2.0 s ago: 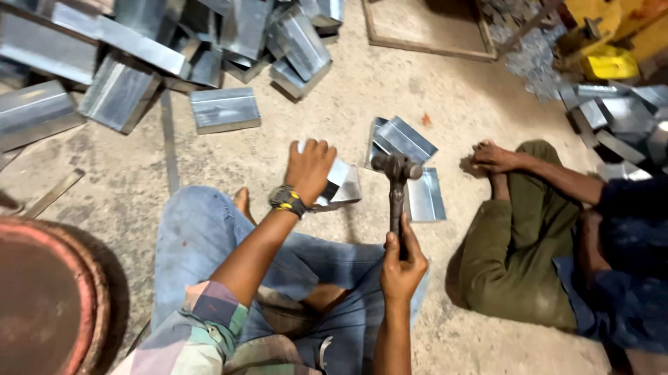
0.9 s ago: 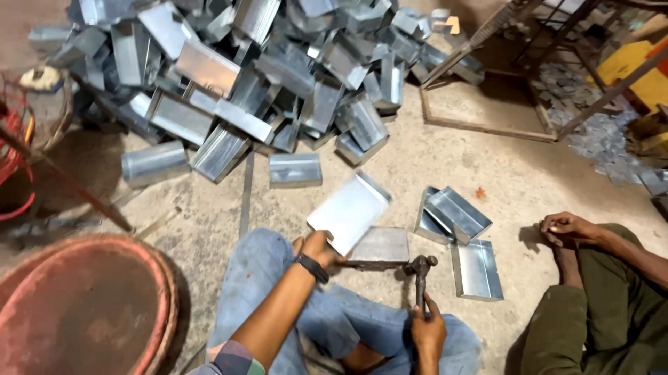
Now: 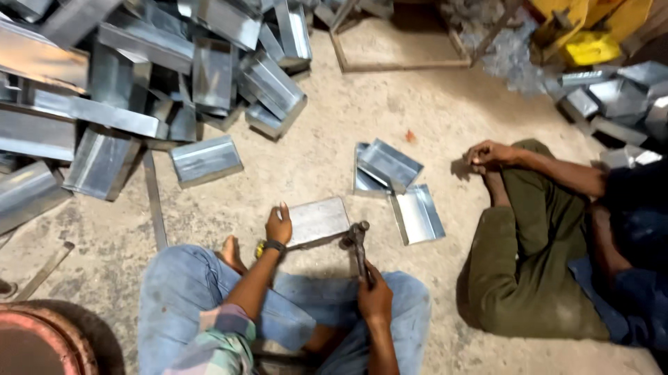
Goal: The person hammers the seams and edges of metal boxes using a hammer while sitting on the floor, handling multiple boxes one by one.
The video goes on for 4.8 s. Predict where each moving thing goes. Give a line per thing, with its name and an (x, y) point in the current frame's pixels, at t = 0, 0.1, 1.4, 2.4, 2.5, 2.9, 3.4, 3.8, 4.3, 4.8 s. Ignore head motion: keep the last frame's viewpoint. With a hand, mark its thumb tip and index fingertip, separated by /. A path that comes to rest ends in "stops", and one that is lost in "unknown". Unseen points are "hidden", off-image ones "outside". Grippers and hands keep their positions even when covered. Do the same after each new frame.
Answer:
ball-peen hammer: (359, 248) (362, 247) (354, 239) (366, 244) (369, 239) (399, 222) (385, 214) (378, 236) (386, 231) (362, 231)
galvanized sheet-metal box: (389, 165) (389, 165) (377, 183) (313, 212) (313, 210) (315, 205) (312, 227) (313, 225) (311, 206) (314, 208)
left hand: (286, 204)/(282, 208) (285, 202)/(282, 206) (364, 215)/(367, 206) (311, 220)/(307, 212) (317, 210)/(305, 193) (323, 214)/(309, 179) (319, 238)/(309, 197) (317, 215)/(310, 199) (330, 215)/(314, 175) (335, 218)/(323, 178)
right hand: (362, 277)/(368, 260) (363, 274)/(369, 257) (360, 269)/(357, 252) (368, 273)/(375, 257) (369, 270)/(376, 254) (382, 262)/(396, 247) (377, 262)/(386, 247) (377, 271)/(383, 257) (381, 266)/(389, 251) (367, 263)/(374, 245)

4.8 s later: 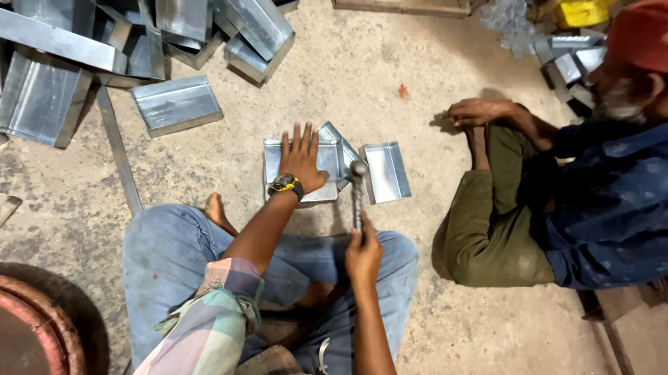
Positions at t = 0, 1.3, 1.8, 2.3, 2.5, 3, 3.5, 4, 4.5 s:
ball-peen hammer: (358, 193) (376, 198) (379, 195) (392, 192) (334, 189) (425, 191) (389, 185) (445, 199) (422, 180)
galvanized sheet-metal box: (303, 164) (303, 166) (302, 169) (299, 162) (299, 166) (305, 169) (306, 163) (307, 163) (297, 151)
left hand: (324, 176)/(313, 131) (313, 171)/(295, 180) (286, 159)/(294, 127) (284, 155)/(285, 121) (287, 155)/(292, 125) (288, 160)/(294, 130) (293, 149)/(297, 128) (288, 146)/(286, 145) (276, 134)/(273, 132)
right hand: (361, 227)/(370, 208) (372, 232)/(382, 216) (373, 229)/(382, 217) (372, 236)/(391, 216) (344, 223)/(355, 201) (381, 232)/(414, 212) (380, 240)/(398, 216) (393, 242)/(426, 224) (394, 235)/(423, 213)

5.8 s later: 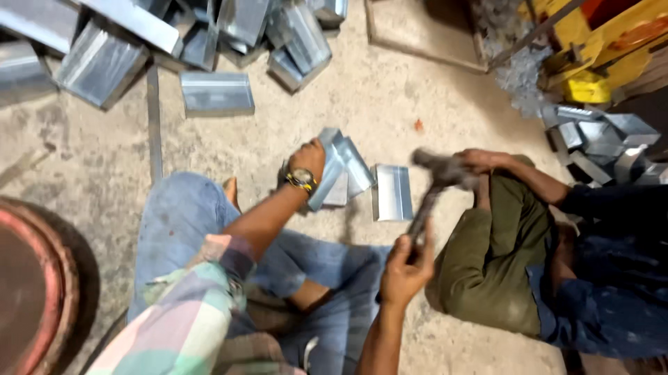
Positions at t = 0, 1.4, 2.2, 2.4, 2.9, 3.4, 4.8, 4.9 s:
ball-peen hammer: (432, 194) (432, 216) (388, 188) (371, 195) (454, 199) (473, 197) (372, 196) (383, 195)
galvanized sheet-metal box: (325, 169) (327, 157) (320, 178) (343, 173) (312, 173) (324, 180) stops
left hand: (317, 147)/(314, 143) (313, 132)/(310, 132) (310, 155)/(309, 152) (332, 154)/(331, 148) (316, 180)/(316, 162) (331, 173)/(332, 167) (322, 180)/(324, 169) (323, 178)/(325, 169)
right hand: (404, 235)/(427, 219) (390, 252)/(416, 239) (372, 220)/(389, 202) (360, 232)/(374, 214) (417, 242)/(448, 225) (422, 236)/(459, 220) (365, 227)/(379, 208) (374, 232)/(390, 213)

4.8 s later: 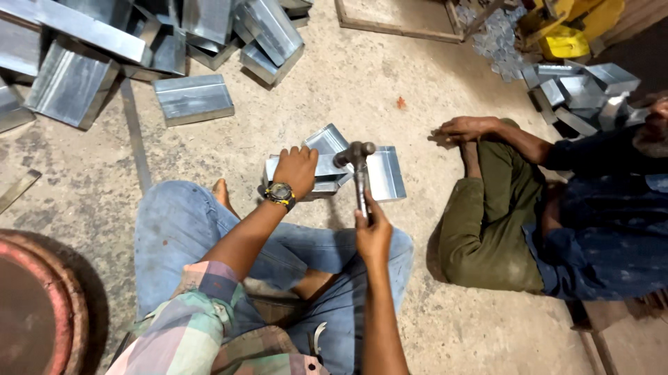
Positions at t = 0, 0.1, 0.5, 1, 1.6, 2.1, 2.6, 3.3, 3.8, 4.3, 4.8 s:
ball-peen hammer: (360, 177) (371, 175) (384, 184) (385, 145) (364, 169) (389, 160) (404, 156) (378, 158) (320, 166) (321, 174) (387, 193)
galvanized sheet-metal box: (309, 169) (310, 169) (312, 173) (335, 163) (309, 160) (301, 153) (308, 153) (335, 159) (337, 166) stops
left hand: (310, 166)/(311, 155) (311, 165)/(312, 155) (313, 164)/(314, 159) (309, 174)/(306, 161) (302, 158)/(305, 148) (267, 162)/(250, 138) (307, 139)/(308, 135) (296, 167)/(296, 144) (295, 176)/(292, 161) (291, 176)/(289, 161) (341, 183)/(337, 144)
right hand: (357, 208)/(369, 188) (365, 212)/(380, 191) (373, 214)/(389, 196) (370, 201)/(389, 173) (362, 211)/(377, 186) (377, 211)/(397, 187) (384, 202)/(404, 182) (373, 208)/(387, 183) (332, 210)/(332, 187) (325, 215)/(330, 195) (374, 223)/(388, 210)

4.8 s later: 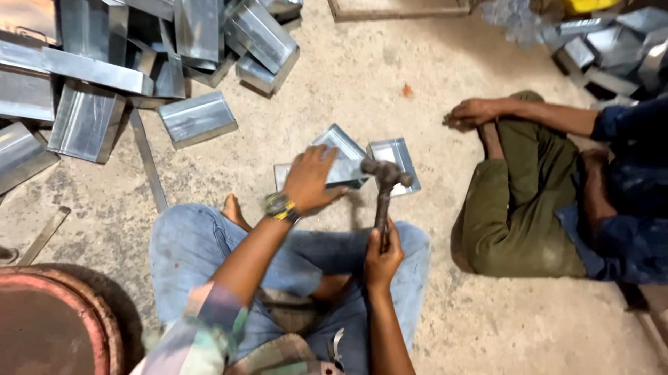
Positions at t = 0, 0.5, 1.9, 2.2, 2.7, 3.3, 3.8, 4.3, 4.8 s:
ball-peen hammer: (383, 196) (381, 192) (362, 178) (352, 162) (447, 188) (395, 176) (359, 185) (447, 179) (320, 180)
galvanized sheet-metal box: (329, 173) (292, 187) (289, 167) (288, 161) (313, 161) (295, 160) (297, 157) (304, 159) (307, 144)
left hand: (337, 191)/(328, 152) (274, 168)/(266, 180) (281, 136)/(268, 138) (274, 139)/(268, 142) (295, 135)/(292, 136) (286, 133)/(283, 132) (281, 134)/(279, 134) (289, 131)/(287, 133) (292, 130)/(289, 125)
right hand: (374, 228)/(387, 213) (374, 227)/(386, 210) (360, 210)/(371, 190) (339, 194)/(350, 175) (392, 223)/(432, 207) (377, 225)/(397, 201) (320, 210)/(335, 191) (400, 214)/(436, 195) (328, 203)/(336, 186)

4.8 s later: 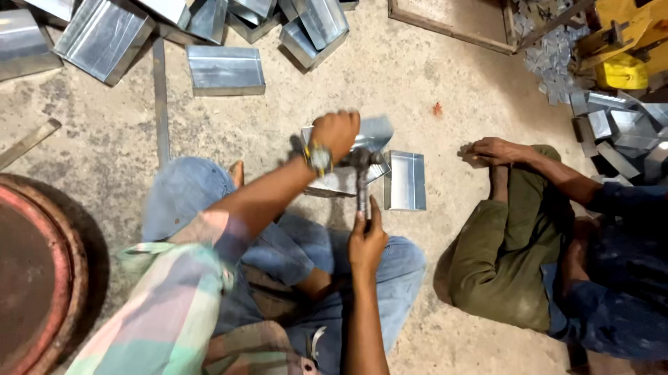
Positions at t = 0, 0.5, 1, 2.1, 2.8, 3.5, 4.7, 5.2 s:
ball-peen hammer: (361, 182) (495, 238) (429, 206) (438, 210) (409, 199) (350, 181) (407, 172) (389, 174)
galvanized sheet-metal box: (353, 139) (334, 150) (375, 133) (381, 173) (361, 168) (366, 166) (333, 148) (331, 148)
left hand: (344, 120)/(341, 114) (320, 126)/(317, 128) (341, 127)/(346, 118) (379, 157)/(385, 145) (321, 171)/(315, 151) (316, 167)/(315, 143) (351, 136)/(339, 145) (351, 135)/(337, 145)
right hand: (361, 208)/(374, 193) (416, 239)/(459, 232) (401, 241)/(424, 228) (412, 250)/(432, 234) (375, 243)/(405, 225) (344, 213)/(355, 192) (389, 204)/(407, 187) (382, 209)/(397, 197)

